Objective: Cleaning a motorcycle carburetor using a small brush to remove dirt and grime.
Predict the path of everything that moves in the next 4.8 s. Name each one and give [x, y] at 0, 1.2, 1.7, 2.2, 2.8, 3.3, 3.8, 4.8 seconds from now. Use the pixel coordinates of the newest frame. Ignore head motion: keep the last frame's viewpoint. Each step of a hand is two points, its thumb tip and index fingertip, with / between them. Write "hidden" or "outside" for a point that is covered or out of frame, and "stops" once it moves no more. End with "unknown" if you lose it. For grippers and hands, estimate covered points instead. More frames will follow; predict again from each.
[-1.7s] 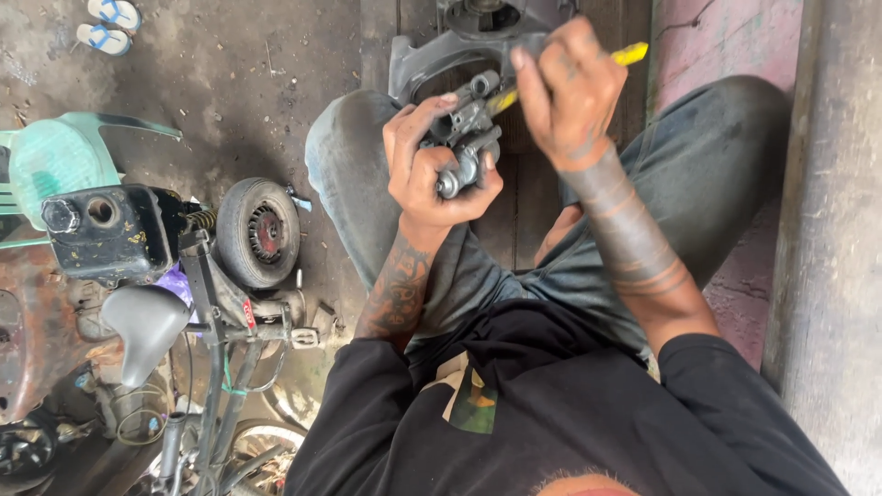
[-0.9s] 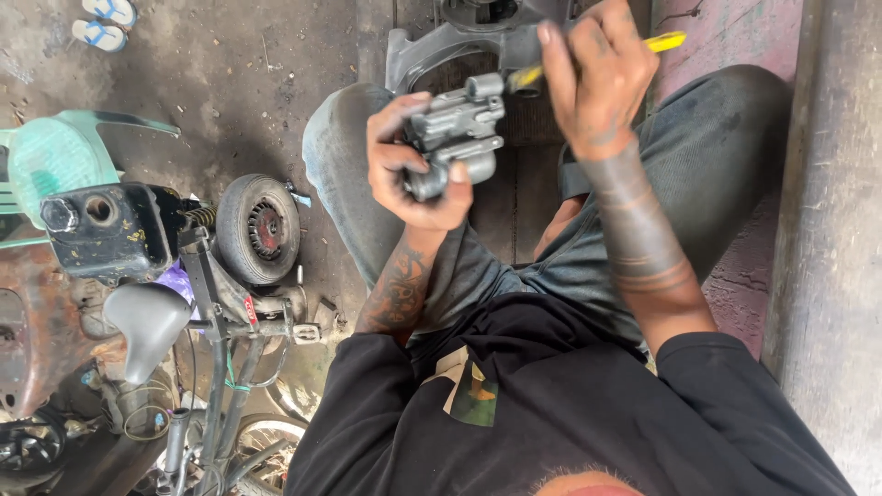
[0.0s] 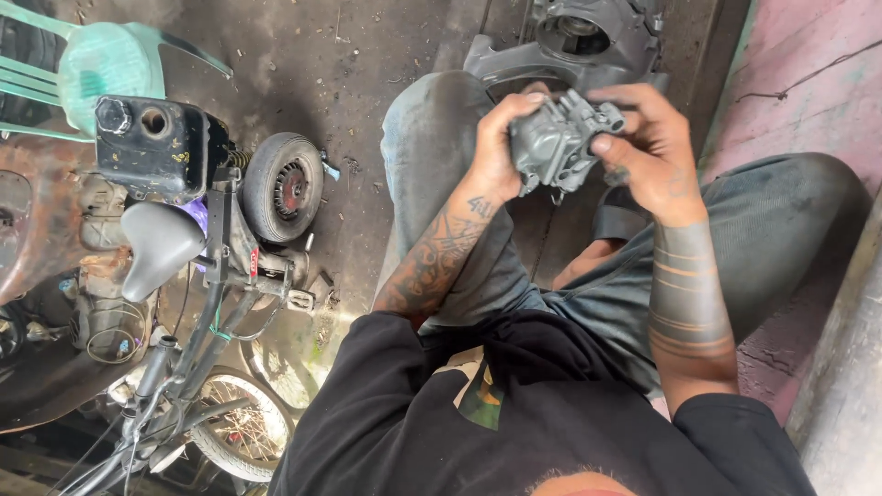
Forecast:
grey metal carburetor: [562, 141] [554, 94] [540, 80] [546, 84] [535, 87] [526, 96] [526, 93] [506, 95]
small yellow-handled brush: hidden [614, 158] [573, 153] [589, 133] [593, 124] [611, 113] [603, 120] [602, 130]
left hand: [527, 100]/[546, 101] [510, 75]/[573, 66] [501, 71]/[555, 59] [508, 66]/[564, 65] [500, 81]/[556, 47] [495, 105]/[531, 65] [514, 90]/[551, 54] [463, 99]/[496, 66]
right hand: [595, 146]/[595, 97] [586, 156]/[585, 139] [559, 162]/[548, 140] [570, 137]/[566, 113] [570, 131]/[574, 104] [591, 114]/[593, 93] [587, 122]/[586, 103] [583, 131]/[574, 121]

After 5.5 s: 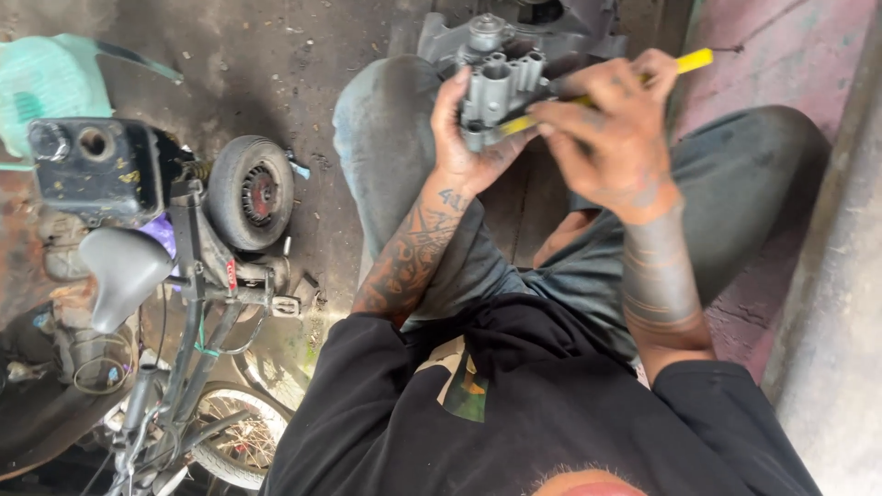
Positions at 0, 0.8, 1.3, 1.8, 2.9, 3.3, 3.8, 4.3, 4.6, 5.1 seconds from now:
grey metal carburetor: [499, 85] [494, 91] [497, 86] [514, 86] [521, 98] [516, 94] [507, 99] [518, 124] stops
small yellow-handled brush: [602, 94] [605, 93] [602, 93] [585, 112] [642, 69] [625, 80] [618, 92] [643, 83] [639, 84] [648, 73]
left hand: [460, 74]/[504, 57] [453, 78]/[511, 56] [457, 75]/[509, 50] [477, 72]/[517, 64] [494, 72]/[542, 69] [486, 71]/[535, 75] [453, 64]/[524, 56] [486, 99]/[529, 72] [492, 103]/[532, 80] [476, 90]/[527, 68]
right hand: [543, 120]/[529, 112] [540, 121]/[524, 116] [540, 119]/[524, 116] [528, 140]/[514, 137] [574, 99]/[566, 98] [562, 122]/[549, 112] [555, 128]/[544, 116] [578, 123]/[569, 108] [575, 116]/[563, 103] [580, 100]/[585, 79]

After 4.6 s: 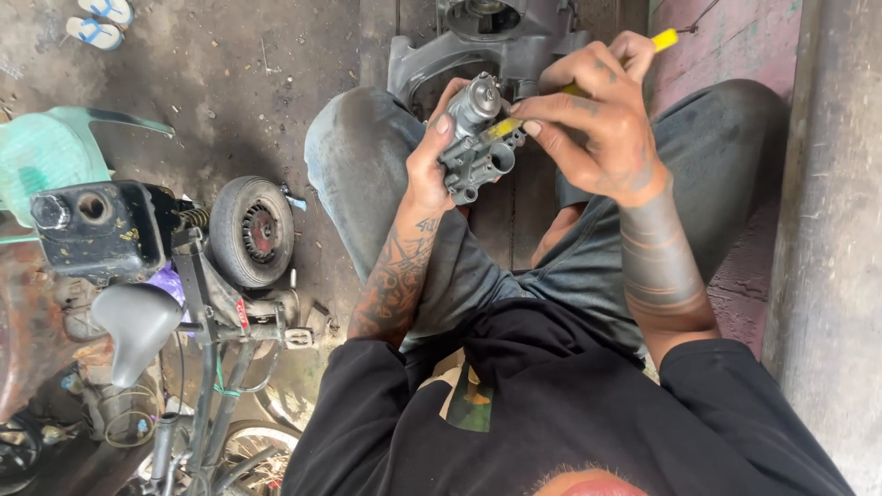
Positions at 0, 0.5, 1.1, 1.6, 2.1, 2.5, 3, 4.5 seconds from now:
grey metal carburetor: [477, 139] [474, 136] [479, 117] [495, 133] [490, 145] [495, 137] [497, 130] [475, 132]
small yellow-handled brush: [579, 87] [586, 76] [568, 109] [570, 91] [598, 84] [664, 42] [657, 48] [577, 94]
left hand: [446, 120]/[483, 92] [429, 109]/[478, 82] [460, 117]/[460, 79] [474, 126]/[481, 89] [465, 143]/[487, 97] [520, 175]/[493, 109] [530, 172]/[495, 111] [437, 117]/[470, 86]
right hand: [524, 123]/[511, 113] [527, 107]/[528, 87] [523, 110]/[513, 92] [518, 103]/[516, 80] [532, 118]/[521, 106] [585, 70]/[580, 53] [584, 82]/[573, 69] [527, 121]/[536, 106]

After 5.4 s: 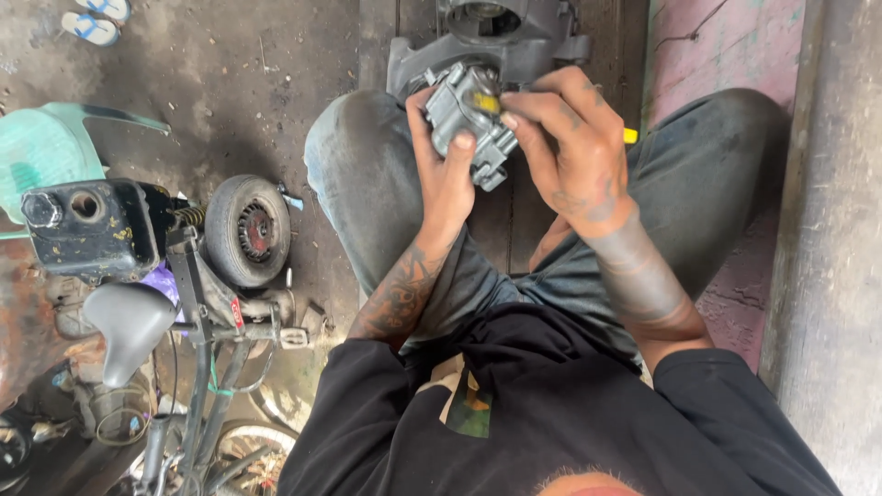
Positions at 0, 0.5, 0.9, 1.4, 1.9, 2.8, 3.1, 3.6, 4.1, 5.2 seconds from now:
small yellow-handled brush: [554, 118] [563, 110] [604, 75] [591, 70] [600, 66] [617, 59] [605, 70] [600, 71] [555, 97] [561, 97]
left hand: [467, 136]/[445, 92] [436, 124]/[442, 91] [430, 114]/[467, 97] [430, 105]/[468, 88] [433, 97]/[474, 84] [438, 108]/[473, 93] [433, 104]/[476, 91] [427, 106]/[466, 89] [424, 108]/[466, 88] [398, 97]/[451, 63]
right hand: [507, 116]/[507, 99] [517, 124]/[514, 110] [547, 95]/[544, 89] [558, 80]/[565, 33] outside [560, 78]/[581, 70] [554, 92]/[569, 83] [543, 91]/[566, 81] [510, 130]/[523, 121] [502, 125]/[514, 123]

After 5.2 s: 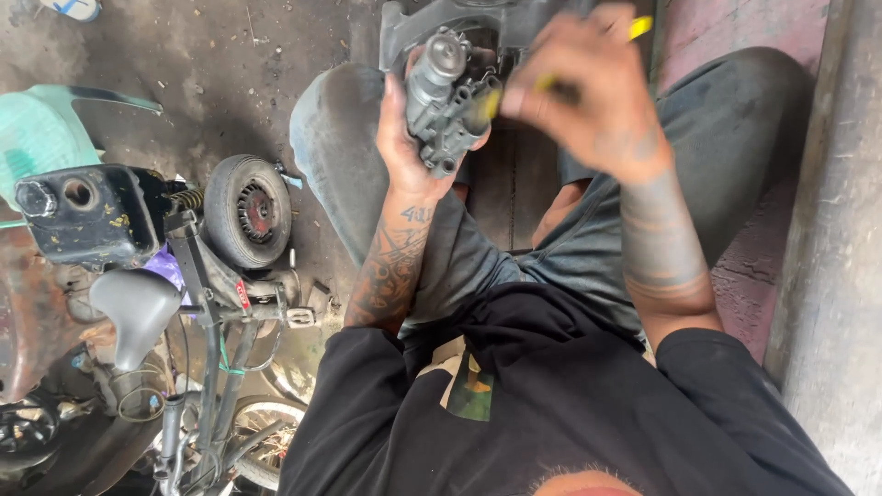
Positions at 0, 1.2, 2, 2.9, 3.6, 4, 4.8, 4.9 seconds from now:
grey metal carburetor: [449, 102] [485, 123] [481, 109] [458, 113] [453, 101] [426, 101] [471, 121] [485, 125]
small yellow-handled brush: [562, 69] [576, 64] [591, 50] [555, 67] [557, 74] [550, 111] [589, 79] [635, 31]
left hand: [388, 75]/[443, 36] [453, 129]/[476, 76] [438, 96]/[476, 50] [407, 89]/[458, 58] [416, 107]/[436, 49] [382, 104]/[409, 48] [496, 167]/[471, 94] [518, 166]/[479, 101]
right hand: [500, 103]/[513, 100] [535, 78]/[540, 70] [533, 62]/[541, 53] [498, 71]/[511, 63] [504, 94]/[515, 85] [510, 119]/[524, 116] [535, 111]/[543, 83] [559, 51]/[569, 34]

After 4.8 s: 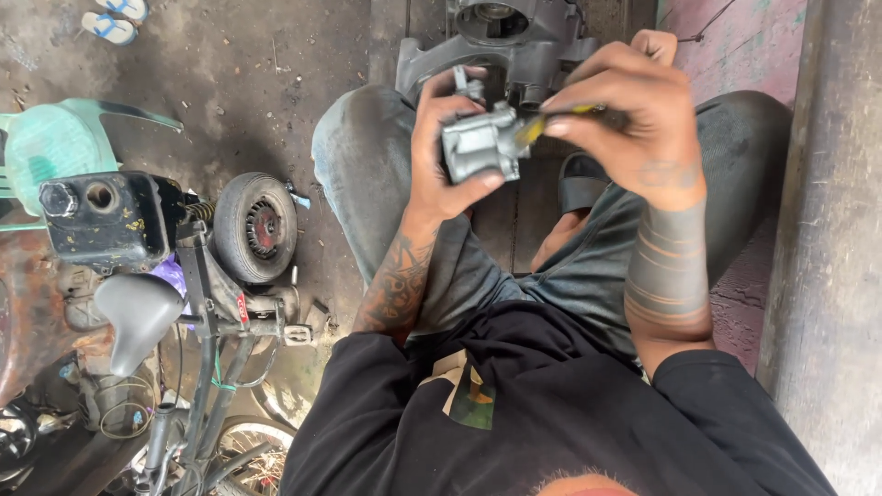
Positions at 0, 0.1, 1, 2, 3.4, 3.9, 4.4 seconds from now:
grey metal carburetor: [482, 138] [495, 142] [483, 121] [487, 118] [473, 119] [465, 109] [470, 107]
small yellow-handled brush: [593, 105] [635, 65] [577, 103] [594, 89] [601, 81] [566, 100] [562, 93]
left hand: [503, 181]/[484, 113] [523, 182]/[490, 120] [527, 150]/[482, 107] [527, 142]/[479, 96] [420, 95]/[473, 62] [417, 86]/[478, 66] [413, 87]/[477, 70]
right hand: [542, 132]/[551, 107] [565, 80]/[575, 65] [506, 128]/[515, 116] [522, 110]/[533, 107] [532, 96]/[546, 93] [503, 135]/[520, 124] [509, 110]/[515, 100]

